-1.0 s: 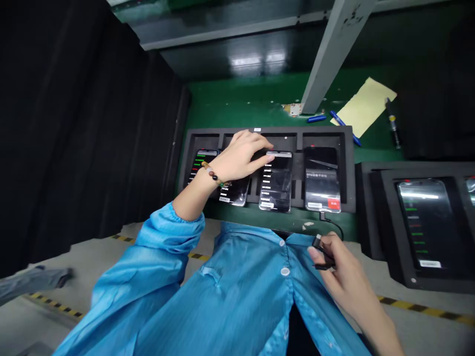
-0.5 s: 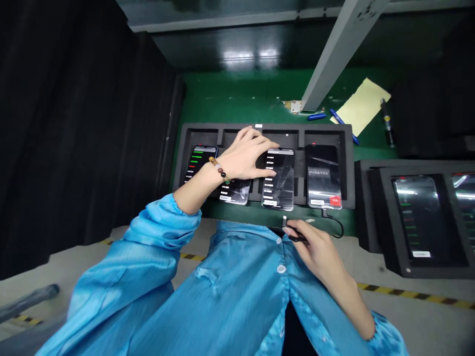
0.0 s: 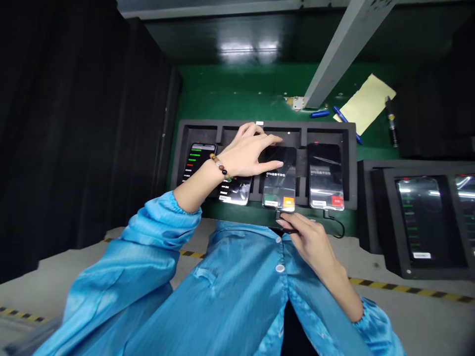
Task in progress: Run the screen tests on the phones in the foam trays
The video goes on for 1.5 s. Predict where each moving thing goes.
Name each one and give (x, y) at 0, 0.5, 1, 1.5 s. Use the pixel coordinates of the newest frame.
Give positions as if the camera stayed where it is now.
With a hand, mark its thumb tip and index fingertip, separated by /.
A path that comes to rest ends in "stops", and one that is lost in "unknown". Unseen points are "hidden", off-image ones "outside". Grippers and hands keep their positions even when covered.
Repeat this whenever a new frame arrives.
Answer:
short black USB adapter cable: (303, 242) (307, 243) (312, 244) (265, 235)
left hand: (283, 165)/(281, 142) (284, 165)/(282, 142) (266, 153)/(268, 135) (235, 183)/(239, 149)
right hand: (286, 225)/(277, 219) (289, 226)/(278, 220) (307, 233)/(293, 217) (261, 246)/(262, 238)

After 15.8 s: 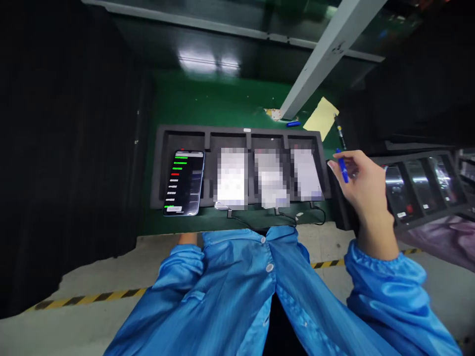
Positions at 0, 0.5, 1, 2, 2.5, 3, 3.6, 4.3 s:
blue pen: (342, 166) (325, 122) (329, 142) stops
right hand: (330, 164)/(332, 159) (325, 131)/(334, 127) (329, 156)/(330, 153) (278, 223)/(280, 213) (274, 213)/(278, 217) stops

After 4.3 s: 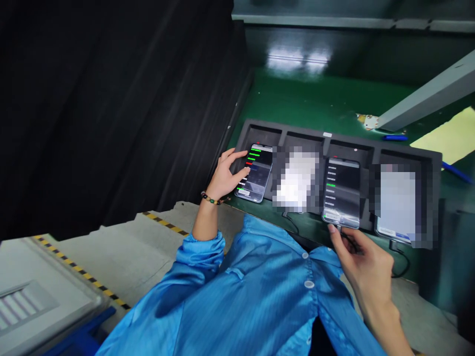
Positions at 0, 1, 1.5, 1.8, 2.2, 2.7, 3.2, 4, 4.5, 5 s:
short black USB adapter cable: (348, 241) (347, 241) (349, 241) (349, 241) (349, 241) (348, 241) (348, 241) (343, 239) (464, 321) outside
left hand: (247, 168)/(247, 153) (249, 169)/(247, 155) (247, 163)/(247, 156) (249, 171)/(248, 157) (248, 165)/(248, 156) (250, 174)/(248, 158) (250, 178)/(248, 160) (285, 223)/(284, 224) (295, 210)/(298, 220) (292, 205)/(288, 219)
right hand: (331, 231)/(337, 236) (330, 231)/(337, 236) (330, 232)/(338, 237) (330, 231)/(338, 236) (330, 231)/(338, 237) (330, 231)/(338, 238) (329, 231)/(339, 239) (333, 227)/(339, 245) outside/(474, 250) outside

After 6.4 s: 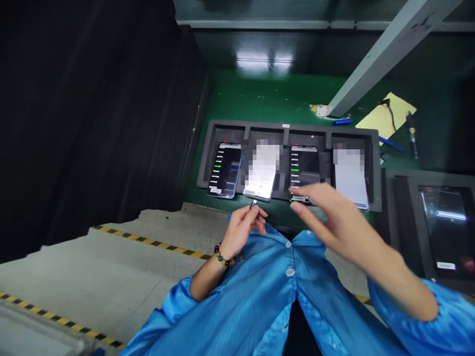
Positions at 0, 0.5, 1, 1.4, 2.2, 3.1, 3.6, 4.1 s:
short black USB adapter cable: (259, 215) (266, 213) (262, 206) (269, 208) hidden (274, 212) stops
left hand: (260, 206)/(266, 216) (261, 201)/(268, 211) (262, 199)/(266, 209) (272, 210)/(271, 222) (263, 195)/(268, 183) (266, 192)/(264, 176) (260, 189)/(256, 170) (267, 192)/(259, 171)
right hand: (294, 208)/(287, 193) (263, 139)/(266, 137) (333, 143)/(319, 127) (383, 219)/(361, 205) (381, 203)/(369, 185) (386, 203)/(378, 183) stops

